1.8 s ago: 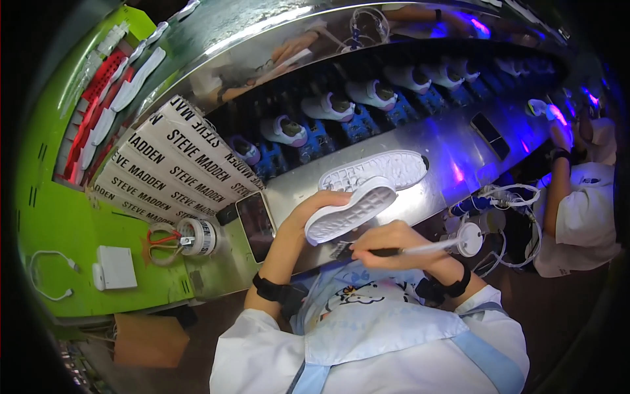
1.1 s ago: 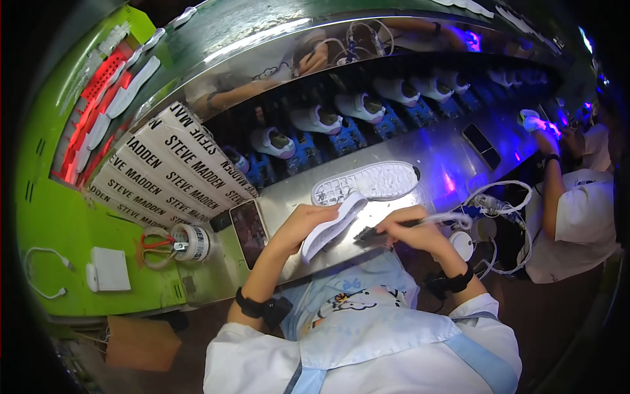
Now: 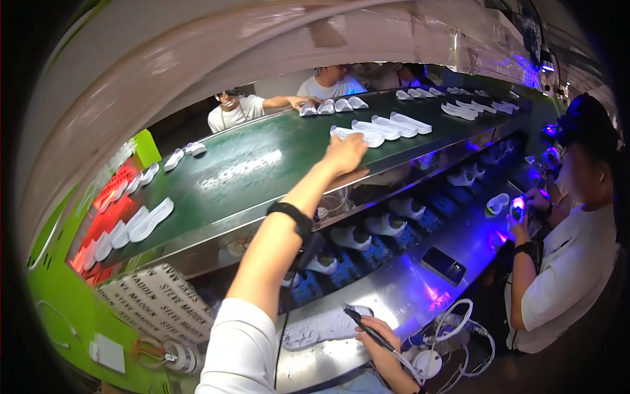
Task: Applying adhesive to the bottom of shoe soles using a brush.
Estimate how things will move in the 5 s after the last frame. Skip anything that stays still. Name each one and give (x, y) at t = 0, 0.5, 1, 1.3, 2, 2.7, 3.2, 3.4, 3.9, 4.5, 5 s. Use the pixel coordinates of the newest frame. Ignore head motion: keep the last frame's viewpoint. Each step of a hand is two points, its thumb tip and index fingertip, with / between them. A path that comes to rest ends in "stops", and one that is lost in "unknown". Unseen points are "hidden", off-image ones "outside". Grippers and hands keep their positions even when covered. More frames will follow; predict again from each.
black glue brush with feed tube: (374, 335) (373, 336) (300, 387) (300, 387) (347, 351) (333, 356) (345, 371) (354, 359) (372, 339) (405, 317) (400, 320)
white shoe sole: (356, 137) (308, 156) (287, 359) (268, 351) (309, 342) (297, 326) (322, 346) (320, 346) (296, 307) (154, 214) (154, 214)
white shoe sole: (376, 129) (376, 129) (376, 129) (376, 129) (376, 129) (376, 129) (376, 129) (376, 129) (376, 129) (356, 132) (321, 141)
left hand: (364, 143)/(358, 141) (294, 172)/(292, 159) (268, 358)/(288, 349) (252, 349)/(280, 341) (286, 325)/(314, 326) (279, 324)/(315, 317) (324, 335)/(339, 333) (326, 333)/(338, 330) (288, 296)/(317, 282) (363, 145)/(365, 133) (309, 140)/(307, 135)
right hand: (363, 335)/(363, 324) (364, 339)/(364, 326) (295, 381)/(288, 371) outside/(281, 389) (339, 366)/(329, 355) (313, 353)/(306, 354) (331, 369)/(325, 369) (337, 365)/(330, 364) (374, 334)/(361, 338) (399, 324)/(400, 311) (393, 327)/(391, 316)

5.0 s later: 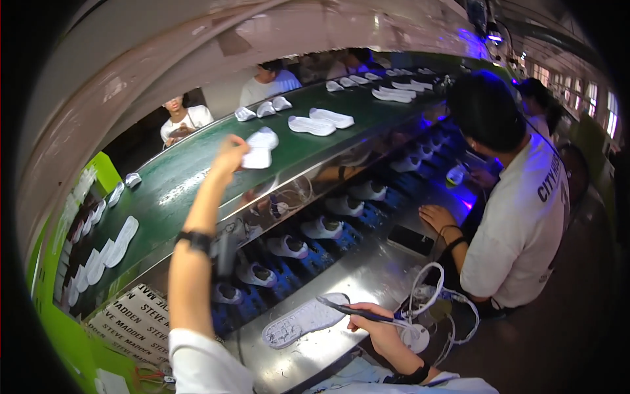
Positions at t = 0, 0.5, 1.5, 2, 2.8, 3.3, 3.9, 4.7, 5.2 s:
black glue brush with feed tube: (359, 312) (304, 348) (327, 352) (294, 347) (327, 363) (348, 336) (369, 306) (318, 354) (311, 364)
white shoe sole: (260, 148) (280, 349) (293, 355) (267, 341) (293, 341) (288, 333) (138, 227) stops
white shoe sole: (311, 125) (311, 125) (311, 125) (311, 125) (311, 125) (311, 125) (294, 128) (273, 335) (273, 339)
left hand: (248, 149)/(247, 144) (265, 350)/(285, 344) (278, 321)/(301, 333) (250, 336)/(266, 321) (297, 323)/(311, 329) (297, 316)/(308, 321) (307, 136)/(308, 124) (254, 339)/(271, 329) (259, 343)/(279, 332)
right hand: (353, 319)/(350, 309) (293, 359)/(288, 351) (324, 364)/(312, 357) (285, 350)/(278, 341) (310, 373)/(304, 371) (342, 331)/(335, 337) (363, 311)/(359, 301) (305, 363)/(293, 354) (302, 372)/(290, 366)

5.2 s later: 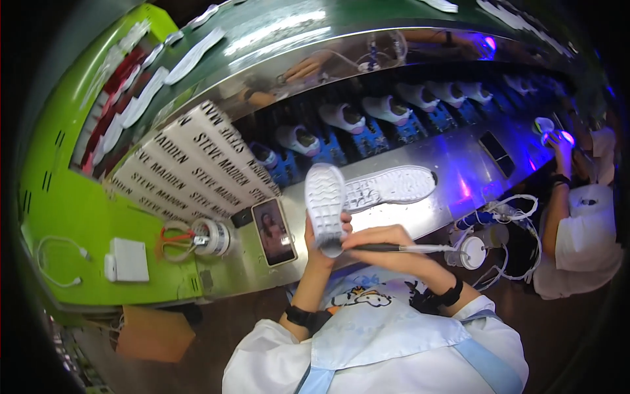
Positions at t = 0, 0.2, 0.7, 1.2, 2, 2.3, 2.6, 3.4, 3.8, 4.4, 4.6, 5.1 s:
black glue brush with feed tube: (372, 247) (383, 242) (397, 217) (372, 250) (413, 243) (421, 235) (451, 208) (462, 197) (423, 238) (392, 251) (398, 247) (410, 224)
white shoe sole: (326, 209) (361, 218) (354, 212) (331, 205) (379, 211) (375, 213) (376, 139) (210, 33) stops
white shoe sole: (439, 4) (439, 4) (439, 4) (439, 4) (439, 4) (439, 4) (439, 4) outside (345, 200) (346, 208) (375, 219) (368, 206)
left hand: (307, 212)/(335, 201) (341, 203)/(360, 205) (317, 196)/(349, 189) (311, 203)/(340, 188) (378, 195)/(387, 202) (380, 200)/(382, 207) (359, 124)/(385, 131) outside (330, 203)/(351, 188) (321, 207)/(354, 200) (353, 199)/(374, 206) (351, 199)/(372, 187)
right hand: (359, 255)/(348, 246) (370, 258)/(358, 249) (391, 229)/(382, 217) (354, 257)/(345, 249) (389, 250)/(382, 245) (407, 235)/(399, 238) (458, 199)/(437, 204) (455, 200)/(454, 187) (413, 248)/(405, 236) (377, 259)/(366, 252) (386, 261)/(374, 252) (403, 236)/(394, 224)

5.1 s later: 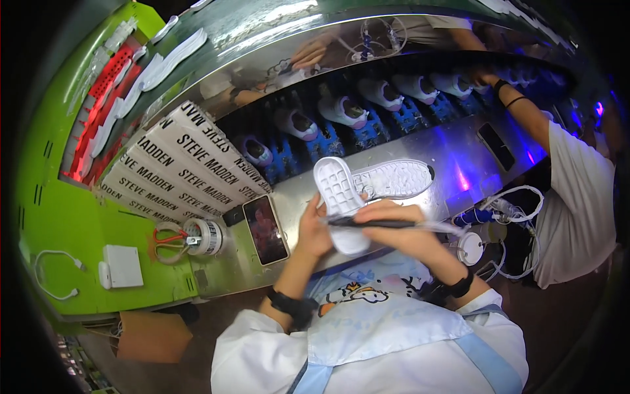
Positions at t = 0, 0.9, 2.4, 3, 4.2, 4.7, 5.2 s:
black glue brush with feed tube: (379, 224) (383, 247) (390, 249) (432, 226) (470, 201) stops
white shoe sole: (342, 204) (352, 199) (355, 197) (177, 41) (169, 39) stops
white shoe sole: outside outside outside outside outside outside (482, 6)
left hand: (322, 198)/(345, 185) (334, 183)/(366, 186) (339, 191)/(368, 181) (191, 43)/(201, 32) outside (483, 3)/outside outside
right hand: (372, 236)/(362, 224) (371, 244)/(366, 243) (376, 242)/(376, 238) (453, 212)/(430, 223) (462, 200)/(463, 186) (458, 194)/(455, 183) (460, 197)/(460, 185)

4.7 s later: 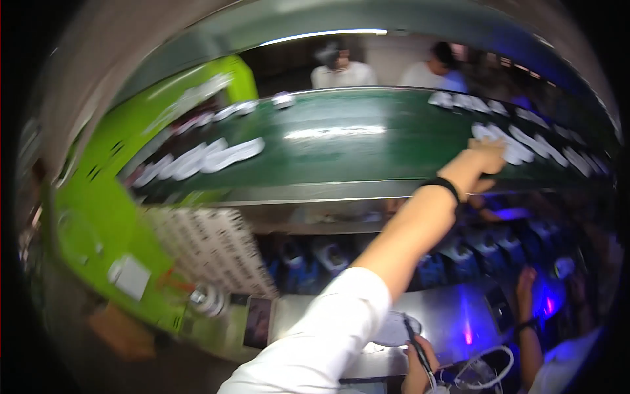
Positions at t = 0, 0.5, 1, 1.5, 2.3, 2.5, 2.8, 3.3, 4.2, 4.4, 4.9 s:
black glue brush with feed tube: (419, 351) (423, 354) (400, 358) (336, 357) (366, 379) (357, 364) (349, 360) (356, 375) (418, 361) (447, 353) (456, 348)
white shoe sole: (494, 144) (497, 163) (331, 273) (315, 334) (332, 357) (332, 337) (324, 331) (337, 334) (371, 340) (392, 205) (357, 150)
white shoe sole: (512, 144) (512, 144) (512, 144) (512, 144) (512, 144) (512, 144) (512, 144) (512, 144) (512, 144) (512, 144) (492, 144)
left hand: (497, 160)/(496, 146) (491, 151)/(481, 137) (309, 265)/(340, 264) (296, 329)/(320, 328) (335, 331)/(345, 345) (316, 329)/(346, 325) (311, 325)/(337, 319) (323, 324)/(356, 326) (377, 328)/(392, 320) (410, 218)/(431, 223) (497, 159)/(499, 144)
right hand: (410, 349)/(412, 339) (413, 351)/(419, 341) (386, 363)/(393, 349) (321, 366)/(319, 354) (357, 383)/(348, 376) (345, 365)/(344, 354) (326, 370)/(324, 362) (341, 373)/(337, 370) (421, 359)/(408, 358) (466, 356)/(445, 352) (448, 349)/(453, 335)

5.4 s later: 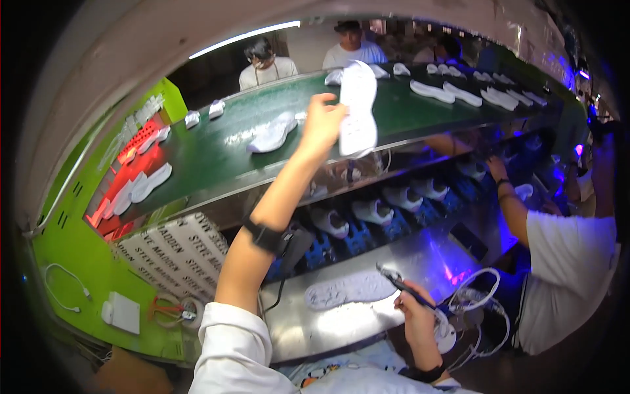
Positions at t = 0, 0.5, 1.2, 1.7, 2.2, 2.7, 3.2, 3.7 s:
black glue brush with feed tube: (408, 289) (330, 320) (336, 336) (349, 322) (332, 339) (360, 335) (378, 328) (356, 316)
white shoe sole: (357, 108) (307, 319) (328, 313) (323, 297) (311, 296) (333, 302) (339, 308) (332, 298)
left hand: (336, 110)/(334, 107) (286, 316)/(307, 309) (313, 297)/(329, 303) (304, 290)/(331, 283) (294, 291)/(323, 281) (323, 288)/(348, 292) (344, 295)/(347, 301) (319, 293)/(344, 286)
right hand: (401, 297)/(401, 284) (317, 331)/(312, 321) (329, 346)/(319, 340) (344, 327)/(338, 316) (319, 335)/(313, 330) (340, 339)/(336, 336) (362, 330)/(356, 331) (351, 312)/(346, 308)

